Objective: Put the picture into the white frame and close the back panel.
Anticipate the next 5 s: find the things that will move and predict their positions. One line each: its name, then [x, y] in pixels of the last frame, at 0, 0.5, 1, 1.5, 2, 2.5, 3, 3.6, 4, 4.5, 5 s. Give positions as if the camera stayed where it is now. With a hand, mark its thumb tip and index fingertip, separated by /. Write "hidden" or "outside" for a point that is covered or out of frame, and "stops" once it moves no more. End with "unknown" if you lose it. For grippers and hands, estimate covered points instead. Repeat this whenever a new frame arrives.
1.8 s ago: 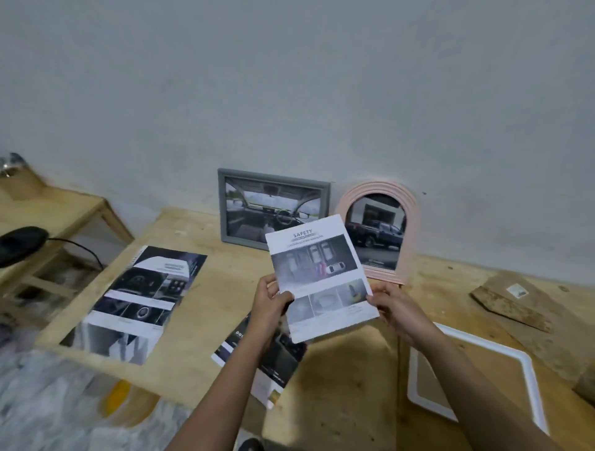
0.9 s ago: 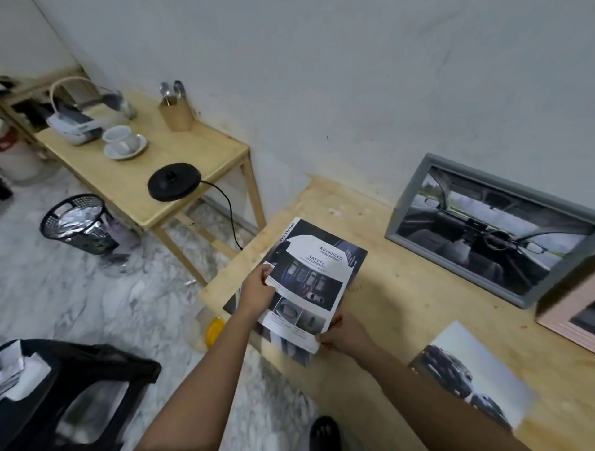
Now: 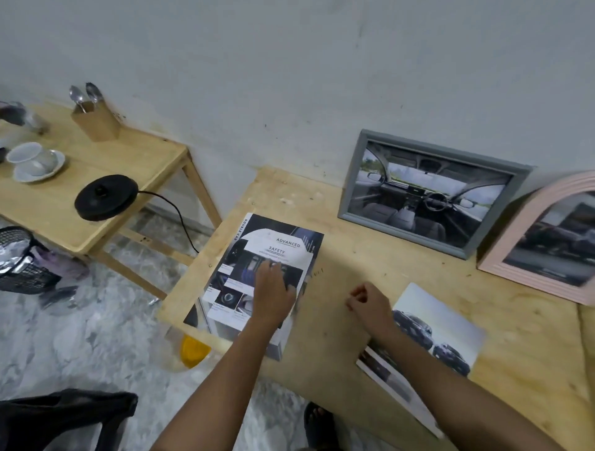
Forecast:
double cab truck picture: [420, 353] [418, 353] [415, 366] [513, 319] outside outside outside outside outside outside outside
left hand: [290, 284]/[281, 267] [394, 316]/[386, 307] [403, 334]/[400, 335] [485, 298]/[493, 302] outside outside outside outside outside outside outside
right hand: [349, 299]/[351, 296] [470, 358]/[480, 360] [459, 363]/[464, 363] [582, 328]/[594, 335] outside outside outside outside outside outside outside

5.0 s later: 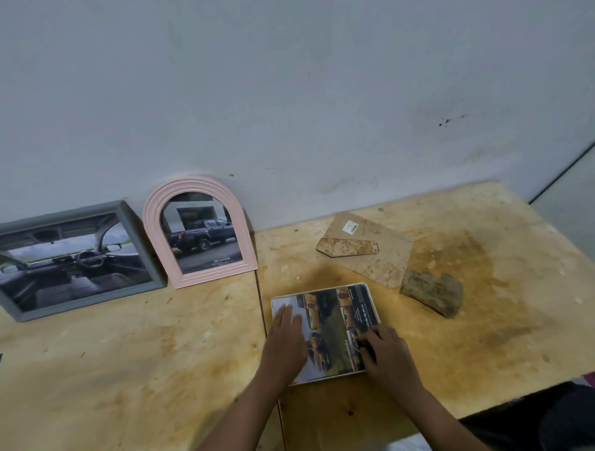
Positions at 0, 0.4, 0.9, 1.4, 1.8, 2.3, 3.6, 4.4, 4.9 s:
brown back panel with stand: [366, 248] [361, 252] [366, 256] [384, 242] [364, 260] [304, 268] [330, 322] stops
left hand: [302, 336]/[297, 311] [318, 234]/[311, 226] [335, 227]/[325, 228] [356, 217]/[341, 211] [392, 197]/[380, 202] [253, 260]/[253, 253] [289, 361]/[286, 349] [284, 366]/[279, 354] [313, 375]/[282, 346]
right hand: [362, 355]/[359, 347] [404, 256]/[410, 251] [402, 247]/[401, 249] [429, 222]/[424, 220] [404, 210]/[396, 204] [361, 263]/[374, 256] [375, 324]/[382, 303] [383, 339]/[385, 320] [378, 347]/[384, 319]

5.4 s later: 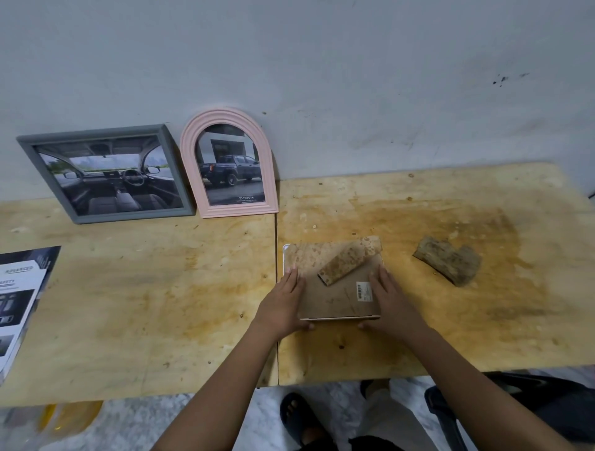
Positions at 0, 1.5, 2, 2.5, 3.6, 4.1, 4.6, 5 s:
left hand: [315, 323]/[302, 265] [302, 318]/[319, 259] [303, 309]/[318, 259] [304, 324]/[317, 256] [305, 324]/[318, 257] [303, 322]/[321, 255] [306, 311]/[330, 249] [304, 314]/[318, 256]
right hand: [355, 322]/[372, 268] [362, 320]/[361, 253] [361, 304]/[353, 259] [359, 313]/[329, 272] [356, 315]/[342, 255] [357, 312]/[354, 274] [358, 319]/[358, 283] [362, 321]/[364, 295]

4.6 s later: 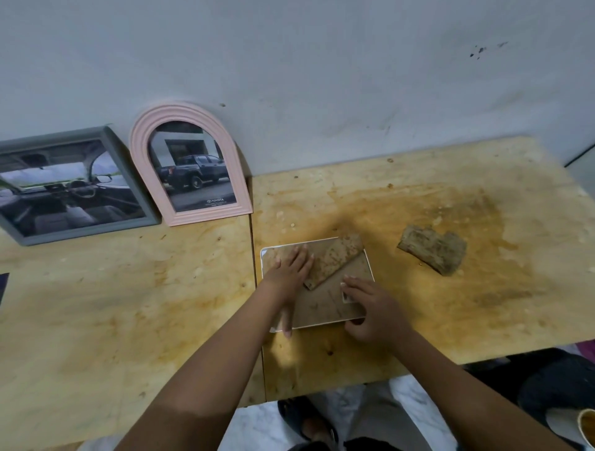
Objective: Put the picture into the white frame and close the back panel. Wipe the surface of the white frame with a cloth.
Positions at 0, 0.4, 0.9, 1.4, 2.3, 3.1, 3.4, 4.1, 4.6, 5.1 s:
white picture frame: [318, 284] [318, 284] [318, 284] [318, 284] [320, 285] [324, 239] [331, 248] [323, 283] stops
brown back panel with stand: [318, 283] [317, 283] [320, 282] [321, 282] [320, 284] [326, 240] [340, 260] hidden hidden hidden
olive-brown cloth: [433, 249] [433, 249] [433, 249] [433, 249] [433, 249] [433, 249] [433, 249] [433, 249] [433, 246] [430, 227]
left hand: [290, 320]/[310, 250] [288, 322]/[298, 258] [308, 323]/[289, 291] [333, 351]/[291, 313] [266, 306]/[266, 282] [263, 255]/[258, 237] [265, 275]/[264, 261] [303, 314]/[279, 287] [315, 328]/[269, 290] [310, 327]/[263, 291]
right hand: [345, 323]/[342, 284] [349, 323]/[350, 295] [372, 316]/[367, 305] [369, 320]/[365, 309] [365, 285]/[371, 270] [381, 249]/[389, 232] [404, 255]/[389, 244] [383, 284]/[373, 271] [448, 257]/[470, 266] [432, 233]/[438, 228]

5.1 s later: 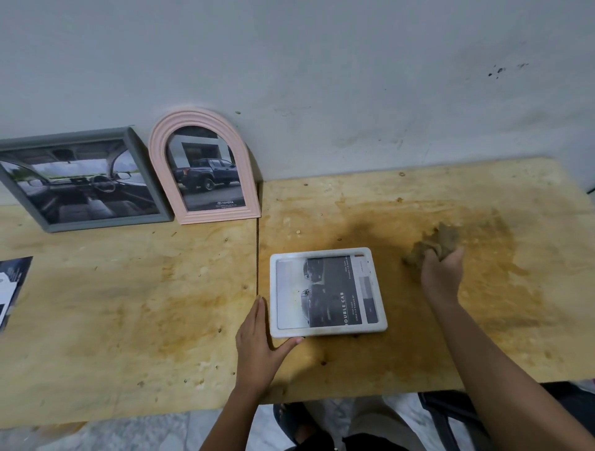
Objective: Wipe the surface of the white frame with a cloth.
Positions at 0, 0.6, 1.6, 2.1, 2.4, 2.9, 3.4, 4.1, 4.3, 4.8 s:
olive-brown cloth: [433, 245] [362, 253] [355, 249] [290, 252] [288, 255] [284, 275] [280, 298] [279, 319] [280, 319] [286, 322]
left hand: [302, 335]/[261, 295] [291, 333]/[267, 298] [290, 328]/[269, 297] [292, 328]/[271, 298] [291, 330]/[269, 297] [286, 330]/[268, 300] [282, 334]/[269, 305] [272, 337]/[265, 304] [252, 325]/[260, 300] [272, 295]/[262, 276]
right hand: [434, 251]/[441, 247] [334, 257]/[364, 235] [347, 255]/[345, 243] [285, 258]/[278, 241] [282, 261]/[274, 243] [278, 282]/[266, 267] [276, 310]/[265, 300] [277, 342]/[269, 335] [273, 340]/[269, 335] [281, 348]/[275, 334]

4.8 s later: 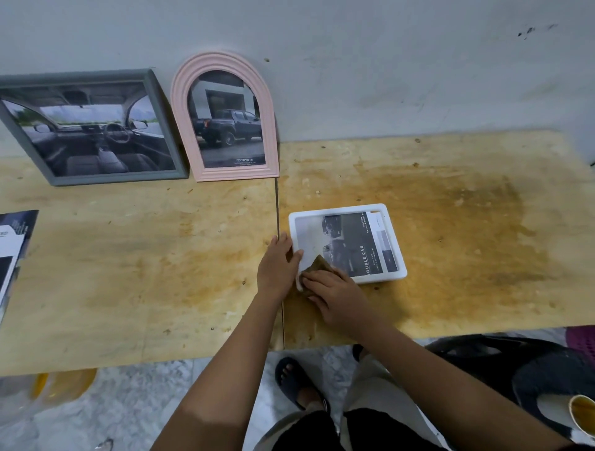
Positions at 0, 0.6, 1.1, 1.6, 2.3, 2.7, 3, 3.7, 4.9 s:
double cab truck picture: [346, 246] [346, 246] [346, 246] [346, 246] [346, 246] [346, 246] [346, 246] [346, 246] [345, 222]
white picture frame: [346, 246] [346, 246] [346, 246] [346, 246] [346, 246] [346, 246] [346, 246] [346, 246] [344, 222]
olive-brown cloth: [316, 272] [393, 264] [397, 241] [388, 217] [349, 216] [325, 235] [340, 253] [410, 201] [437, 232]
left hand: [299, 248]/[288, 231] [298, 250]/[285, 231] [300, 249]/[287, 232] [302, 249]/[289, 232] [300, 247]/[290, 233] [299, 246]/[289, 233] [300, 247]/[290, 233] [300, 249]/[289, 234] [294, 212]/[294, 206]
right hand: [313, 295]/[303, 284] [393, 283]/[380, 277] [388, 259]/[386, 245] [385, 235]/[383, 222] [343, 230]/[347, 216] [329, 249]/[317, 233] [347, 267]/[331, 251] [411, 210]/[411, 194] [375, 263]/[383, 247]

